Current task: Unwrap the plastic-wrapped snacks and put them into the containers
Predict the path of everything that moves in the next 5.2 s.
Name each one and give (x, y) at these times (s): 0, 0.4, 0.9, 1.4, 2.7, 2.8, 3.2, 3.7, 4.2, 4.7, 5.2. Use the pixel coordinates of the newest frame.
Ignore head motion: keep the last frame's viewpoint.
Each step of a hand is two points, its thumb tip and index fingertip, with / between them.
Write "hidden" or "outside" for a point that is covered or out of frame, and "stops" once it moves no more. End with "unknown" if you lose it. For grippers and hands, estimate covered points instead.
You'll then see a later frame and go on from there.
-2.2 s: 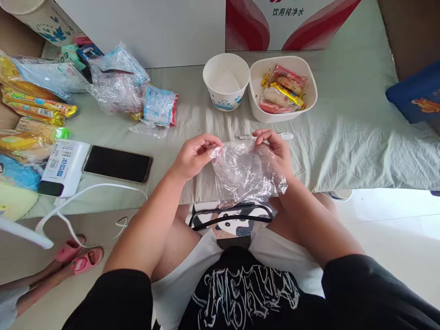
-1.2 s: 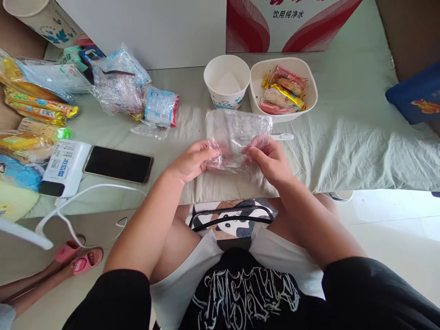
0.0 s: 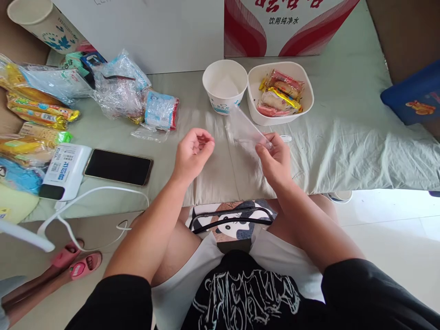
clear plastic wrap: (246, 131) (232, 155) (252, 99) hidden (228, 86) stops
clear plastic wrap: (156, 116) (156, 116) (156, 116) (156, 116) (229, 112) (231, 117) (237, 137) (218, 128) (223, 128) (187, 112) (230, 140)
blue snack packet: (159, 110) (159, 110) (159, 110) (159, 110) (230, 109) (231, 115) (236, 136) (218, 127) (223, 127) (189, 111) (230, 141)
white utility knife: (265, 139) (265, 139) (265, 139) (265, 139) (265, 139) (265, 139) (265, 139) (261, 138) (231, 136) (242, 139) (256, 138)
left hand: (218, 142)/(210, 137) (236, 147)/(235, 157) (215, 136)/(217, 141) (212, 139)/(209, 150) (234, 166)/(232, 163) (238, 157)/(234, 150) (230, 141)/(224, 132) (218, 138)/(202, 117) (226, 144)/(213, 129) (193, 123)/(174, 110) (228, 147)/(215, 132)
right hand: (254, 143)/(260, 146) (239, 156)/(246, 150) (254, 97)/(266, 107) (212, 88)/(219, 91) (206, 117)/(216, 94) unknown

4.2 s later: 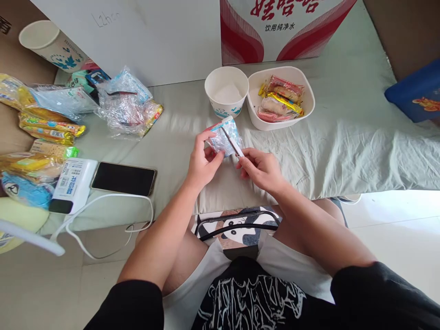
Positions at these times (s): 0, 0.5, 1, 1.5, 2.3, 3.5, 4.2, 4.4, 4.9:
clear plastic wrap: (224, 138) (188, 123) (232, 149) (231, 154) (223, 162) (220, 181) (225, 177) (223, 181) (221, 180)
blue snack packet: (224, 137) (190, 122) (232, 149) (235, 154) (230, 154) (226, 154) (282, 155) (306, 91) (273, 98)
red snack packet: hidden hidden hidden (233, 167) (231, 170) (229, 171) (291, 133) (314, 69) (281, 83)
white utility knife: (233, 145) (244, 147) (258, 145) (261, 146) stops
left hand: (228, 153)/(214, 137) (195, 134)/(176, 122) (231, 155)/(216, 141) (203, 150)/(198, 147) (210, 184)/(208, 190) (200, 148)/(201, 156) (199, 147)/(201, 160) stops
right hand: (236, 159)/(235, 163) (246, 157)/(248, 166) (254, 151)/(250, 141) (265, 154)/(263, 151) (257, 180)/(253, 178) (232, 172)/(222, 157) (297, 133)/(291, 123) (314, 81)/(317, 63) (283, 92)/(289, 90)

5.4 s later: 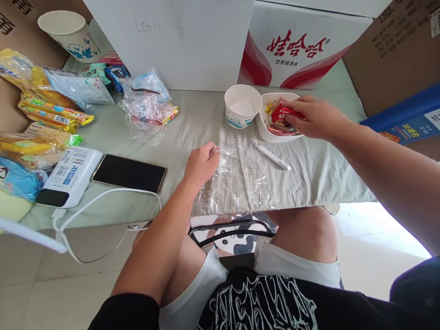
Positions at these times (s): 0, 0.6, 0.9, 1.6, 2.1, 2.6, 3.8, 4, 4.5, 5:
clear plastic wrap: (234, 181) (235, 180) (235, 179) (234, 179) (233, 179) (241, 173) (241, 166) (246, 166) (240, 161) (241, 187)
red snack packet: (284, 114) (291, 87) (266, 104) stops
left hand: (216, 150)/(215, 161) (217, 151)/(216, 161) (216, 151)/(215, 161) (217, 152)/(216, 161) (219, 151)/(219, 162) (211, 144)/(208, 151) (203, 140)/(193, 141) (201, 142)/(193, 143) (205, 143)/(198, 139) (206, 147)/(199, 132)
right hand: (285, 116)/(281, 103) (281, 90)/(291, 89) (261, 98)/(281, 93) (290, 118)/(285, 118) (254, 158)/(260, 140) (275, 145)/(277, 147) (284, 147)/(284, 150) (295, 144)/(289, 154) (271, 159)/(281, 134) (301, 146)/(277, 147)

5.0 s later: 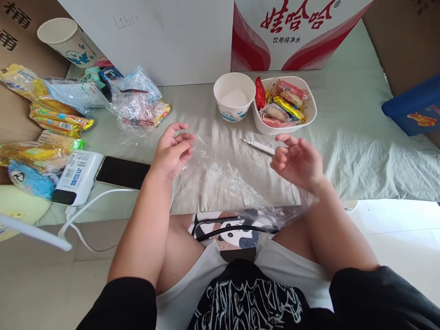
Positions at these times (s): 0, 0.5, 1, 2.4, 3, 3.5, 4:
clear plastic wrap: (230, 186) (224, 185) (247, 167) (240, 180) (234, 164) (240, 162) (238, 166)
left hand: (195, 146)/(187, 130) (198, 138)/(203, 124) (255, 174)/(252, 155) (227, 156)/(225, 154) (222, 152)/(208, 138) (232, 164)/(229, 152) (219, 153)/(219, 161)
right hand: (293, 141)/(270, 141) (236, 176)/(241, 174) (249, 155)/(249, 155) (254, 156)/(255, 156) (248, 159)/(256, 146) (245, 158)/(247, 161) (265, 147)/(257, 164)

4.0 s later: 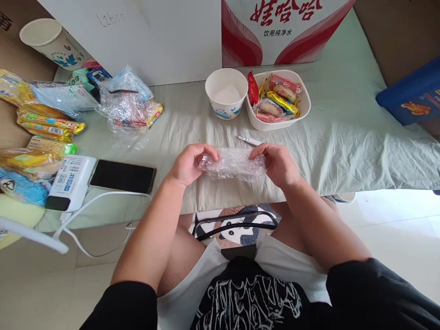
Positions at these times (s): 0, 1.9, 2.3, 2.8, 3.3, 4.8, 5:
clear plastic wrap: (232, 163) hidden hidden hidden (227, 94) stops
white utility knife: (256, 143) (256, 143) hidden hidden hidden (237, 138) (233, 142)
clear plastic wrap: (124, 110) (124, 110) (121, 112) (132, 108) (231, 143) (215, 136) (223, 138)
dark red snack packets: (124, 104) (124, 104) (122, 105) (135, 107) (232, 157) (212, 137) (218, 139)
left hand: (213, 151)/(213, 159) (204, 148)/(201, 149) (216, 161)/(214, 163) (218, 167)/(217, 169) (234, 167)/(232, 141) (223, 149)/(202, 125) (227, 149)/(210, 128)
right hand: (259, 143)/(253, 160) (204, 75)/(216, 79) (129, 109)/(118, 93) (133, 115)/(132, 94) (249, 146)/(245, 147) (243, 151)/(240, 159) (237, 154)/(241, 167)

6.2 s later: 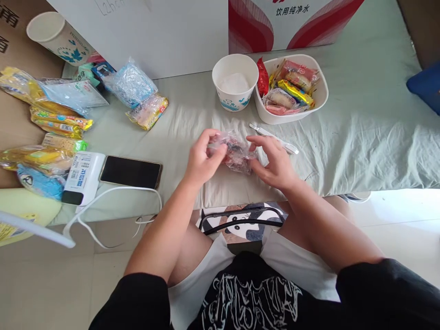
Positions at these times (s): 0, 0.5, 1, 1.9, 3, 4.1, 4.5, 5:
clear plastic wrap: (232, 152) (232, 150) (234, 152) (233, 168) (227, 175) (217, 165) (220, 161) (222, 157)
dark red snack packets: (232, 153) (234, 153) (234, 153) (233, 153) (242, 159) (301, 77) (312, 82) (338, 75)
left hand: (229, 146)/(221, 138) (208, 148)/(199, 127) (209, 149)/(208, 141) (212, 173)/(213, 183) (223, 149)/(221, 149) (211, 141)/(206, 145) stops
right hand: (254, 158)/(243, 141) (293, 136)/(285, 133) (275, 146)/(271, 146) (264, 161)/(252, 164) (237, 167)/(235, 146) (296, 97)/(309, 60) (312, 99)/(310, 76) (328, 83)/(340, 76)

